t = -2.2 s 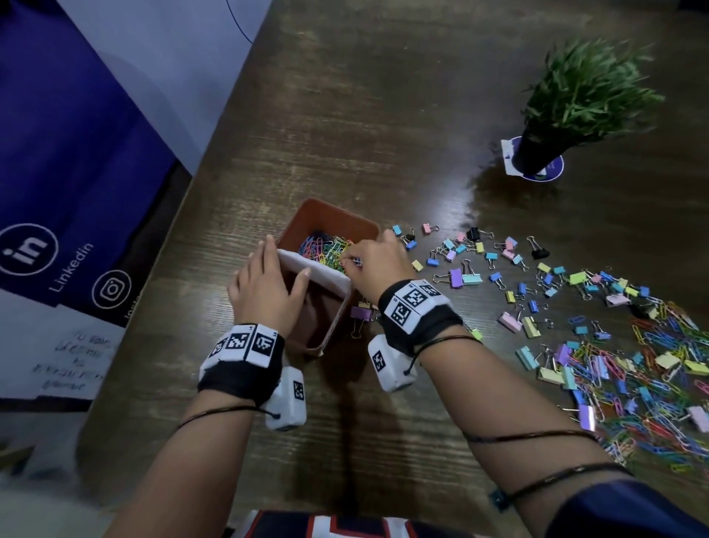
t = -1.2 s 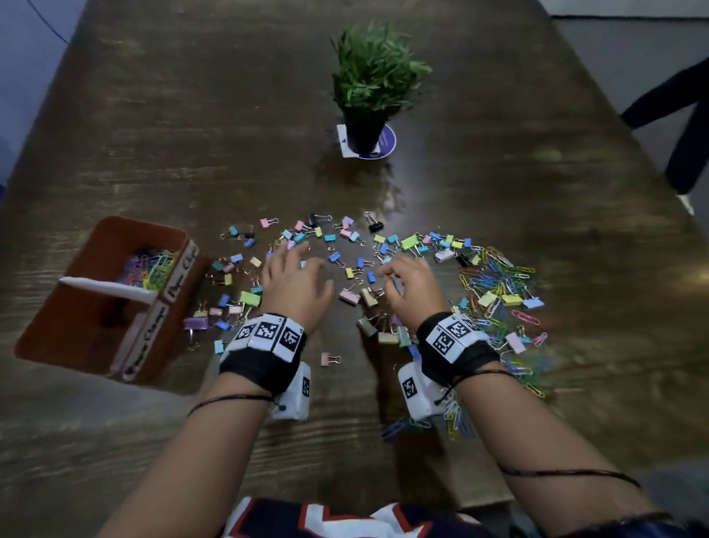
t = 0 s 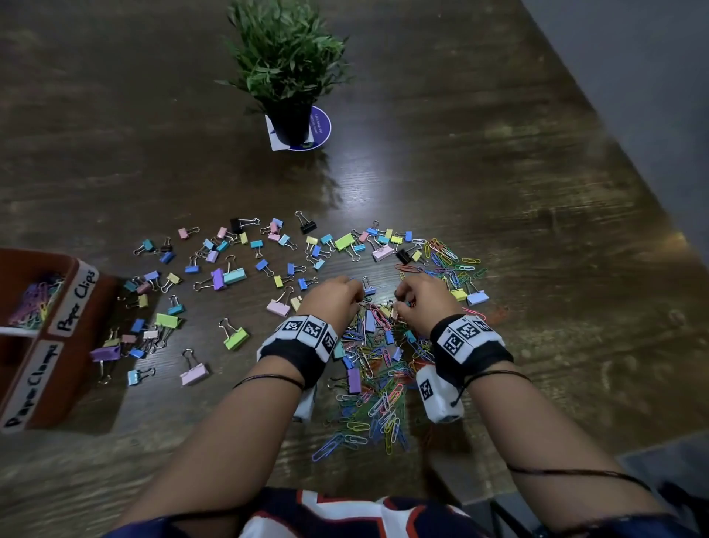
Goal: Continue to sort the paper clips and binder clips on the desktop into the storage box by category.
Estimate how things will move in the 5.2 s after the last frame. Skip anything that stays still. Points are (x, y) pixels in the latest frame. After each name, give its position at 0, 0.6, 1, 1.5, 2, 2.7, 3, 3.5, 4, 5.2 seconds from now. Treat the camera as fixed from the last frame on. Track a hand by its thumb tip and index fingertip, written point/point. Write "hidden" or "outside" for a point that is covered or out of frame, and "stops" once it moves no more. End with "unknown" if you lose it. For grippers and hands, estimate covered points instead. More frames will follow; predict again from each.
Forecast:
orange paper clip: hidden (400, 275) (401, 281) (403, 286) (389, 275) (242, 303) (215, 308) (6, 300) hidden hidden
green paper clip: hidden hidden hidden hidden (333, 297) (34, 291) hidden hidden hidden hidden
left hand: (358, 299)/(359, 294) (356, 290)/(352, 291) (333, 299)/(340, 293) (352, 309)/(354, 307) (332, 302)/(329, 302) (29, 292)/(19, 290) outside outside outside (343, 277)/(342, 280)
right hand: (395, 301)/(399, 296) (407, 275)/(408, 273) (406, 284)/(411, 271) (405, 286)/(411, 276) (391, 280)/(394, 282) (248, 306)/(242, 307) (220, 315)/(212, 312) (37, 300)/(9, 299) (41, 301)/(21, 295) (432, 290)/(418, 279)

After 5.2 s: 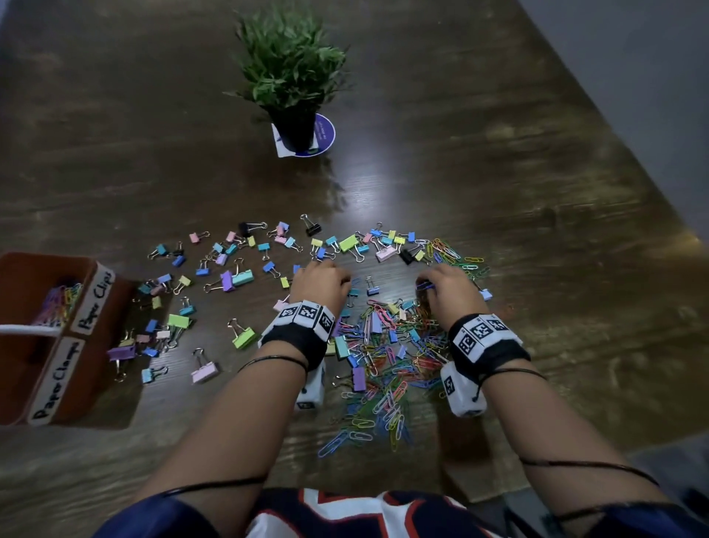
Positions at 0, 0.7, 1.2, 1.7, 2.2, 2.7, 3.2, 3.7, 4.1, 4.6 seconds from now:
blue paper clip: (423, 286) (417, 285) (425, 274) (431, 246) (432, 254) (429, 260) (370, 248) (277, 282) (226, 284) (23, 290)
dark blue paper clip: hidden hidden hidden hidden hidden hidden (295, 265) (41, 281) hidden hidden
left hand: (347, 277)/(347, 280) (347, 282)/(346, 283) (350, 281)/(348, 278) (362, 274)/(361, 275) (405, 286)/(409, 286) (394, 292)/(402, 291) (296, 269)/(292, 268) (51, 286)/(40, 282) outside outside
right hand: (436, 289)/(421, 278) (428, 286)/(424, 284) (429, 269)/(429, 271) (431, 247)/(431, 246) (437, 254)/(431, 253) (427, 265)/(428, 262) (365, 252)/(362, 252) (275, 288)/(270, 288) (221, 291)/(215, 292) (27, 293)/(11, 298)

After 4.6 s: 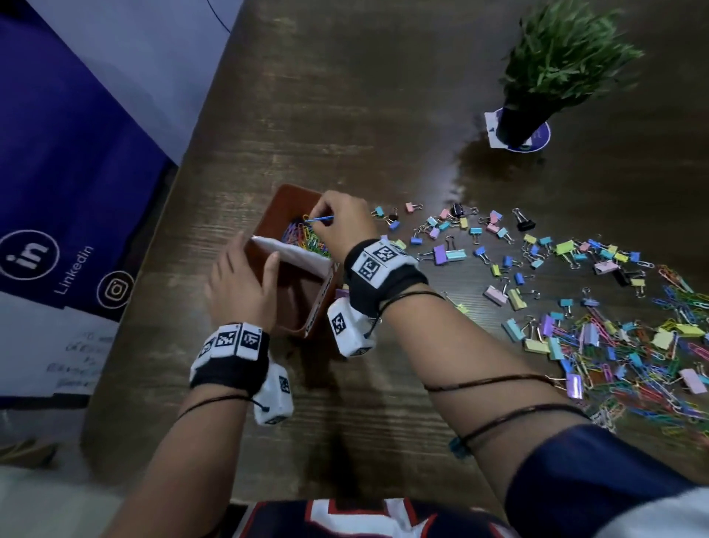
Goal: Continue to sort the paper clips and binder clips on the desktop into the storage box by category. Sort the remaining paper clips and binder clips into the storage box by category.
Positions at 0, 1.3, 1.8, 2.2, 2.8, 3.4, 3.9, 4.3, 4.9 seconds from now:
green paper clip: hidden hidden hidden hidden (695, 290) (601, 258) (458, 255) (462, 264) (388, 230)
white paper clip: hidden hidden hidden hidden hidden (543, 267) (335, 245) hidden hidden
left hand: (273, 252)/(240, 236) (580, 284)/(566, 270) (670, 300)/(663, 288) (676, 298)/(675, 291) (651, 306)/(645, 300) (550, 273)/(549, 272) (352, 237)/(346, 241) (321, 218)/(306, 212) (280, 260)/(249, 234)
right hand: (320, 222)/(312, 223) (644, 284)/(630, 277) (689, 285)/(687, 274) (685, 283)/(682, 282) (696, 292)/(701, 289) (591, 263)/(609, 258) (463, 257)/(454, 253) (467, 266)/(463, 266) (377, 233)/(384, 231)

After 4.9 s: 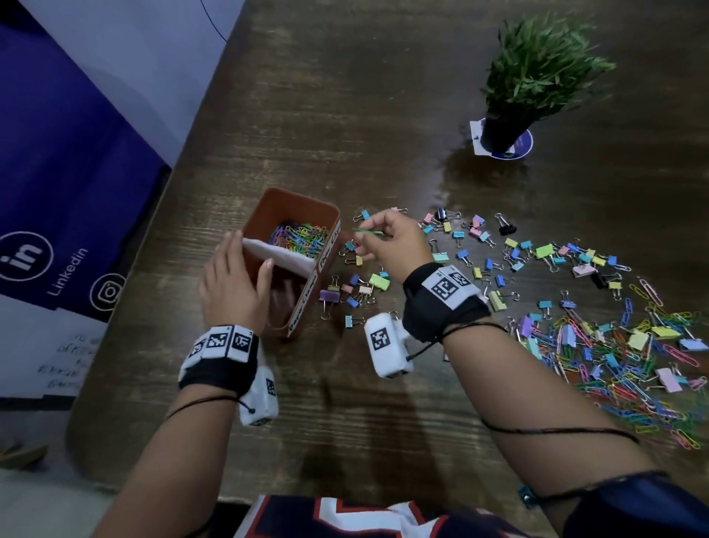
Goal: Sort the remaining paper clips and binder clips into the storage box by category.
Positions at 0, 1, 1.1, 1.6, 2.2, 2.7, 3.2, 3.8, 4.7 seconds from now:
pale yellow paper clip: hidden hidden hidden hidden (639, 289) (640, 292) (637, 289) (634, 286) (520, 248)
left hand: (265, 261)/(236, 235) (349, 249)/(328, 217) (390, 251)/(375, 222) (574, 276)/(571, 257) (649, 311)/(632, 295) (623, 309)/(618, 305) (628, 301)/(624, 300) (592, 292)/(590, 293) (346, 219)/(347, 209)
right hand: (359, 235)/(364, 233) (439, 250)/(426, 248) (473, 256)/(463, 253) (648, 291)/(638, 288) (645, 293)/(650, 294) (647, 296)/(644, 299) (646, 293)/(643, 294) (643, 288)/(641, 290) (522, 256)/(527, 254)

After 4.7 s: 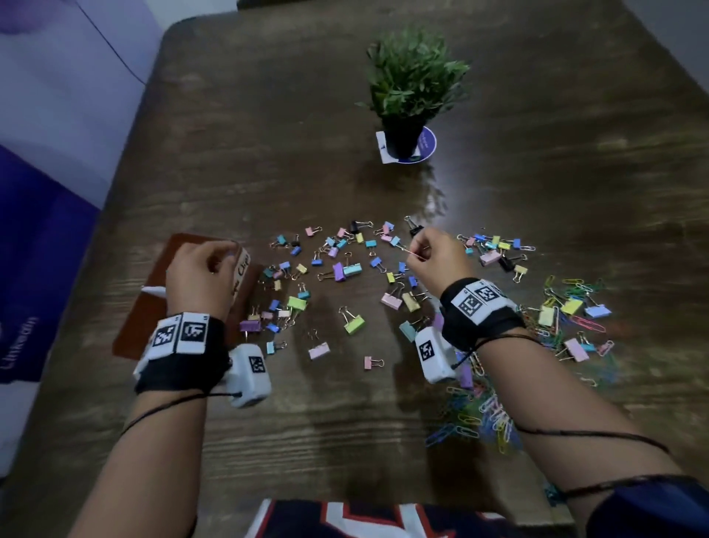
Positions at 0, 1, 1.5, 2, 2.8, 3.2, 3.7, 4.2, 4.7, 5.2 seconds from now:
pale yellow paper clip: (408, 251) (227, 268) hidden hidden hidden hidden hidden hidden hidden hidden
yellow paper clip: hidden hidden hidden hidden hidden hidden hidden (545, 287) (496, 267) (416, 279)
pink paper clip: hidden hidden hidden hidden hidden hidden hidden (473, 294) (399, 291) (205, 253)
left hand: (229, 255)/(232, 244) (155, 304)/(128, 287) (160, 304)/(134, 287) (244, 263)/(231, 243) (501, 299)/(499, 288) (505, 297)/(503, 295) (483, 298)/(484, 301) (471, 296)/(467, 296) (390, 287)/(399, 285) (202, 256)/(201, 253)
right hand: (414, 258)/(412, 256) (235, 270)/(224, 269) (215, 259)/(203, 257) (304, 242)/(292, 245) (574, 283)/(564, 278) (573, 282)/(567, 279) (567, 285)/(565, 286) (558, 285)/(550, 286) (505, 272)/(501, 271) (419, 282)/(419, 281)

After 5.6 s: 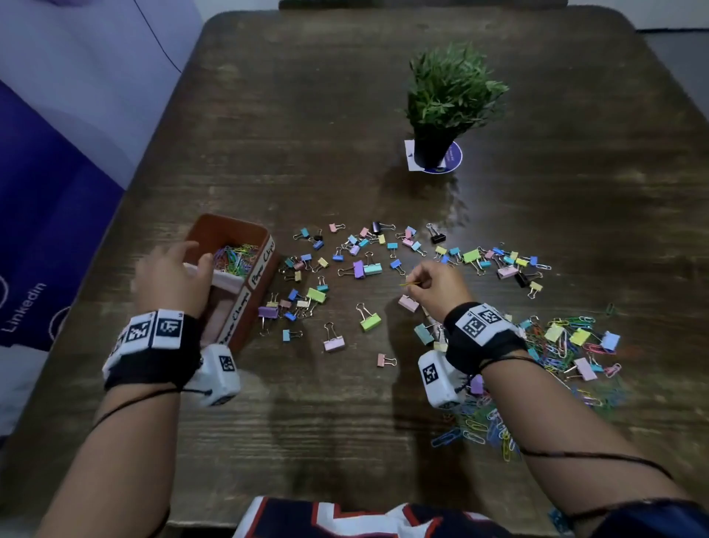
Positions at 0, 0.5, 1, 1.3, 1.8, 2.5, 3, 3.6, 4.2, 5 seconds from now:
yellow paper clip: (407, 285) (249, 256) hidden hidden hidden hidden hidden hidden hidden hidden
green paper clip: hidden hidden hidden hidden hidden hidden hidden (578, 315) (524, 272) (369, 280)
left hand: (205, 254)/(192, 245) (196, 276)/(173, 255) (197, 276)/(174, 255) (210, 276)/(184, 250) (394, 292)/(391, 275) (543, 321)/(534, 309) (548, 332)/(548, 325) (542, 340)/(532, 334) (464, 297)/(463, 296) (236, 248)/(240, 245)
right hand: (407, 288)/(409, 287) (253, 258)/(249, 257) (223, 263)/(220, 253) (260, 251)/(249, 251) (451, 278)/(439, 276) (597, 326)/(578, 309) (580, 318)/(577, 318) (590, 316)/(585, 317) (522, 281)/(524, 277) (373, 290)/(372, 284)

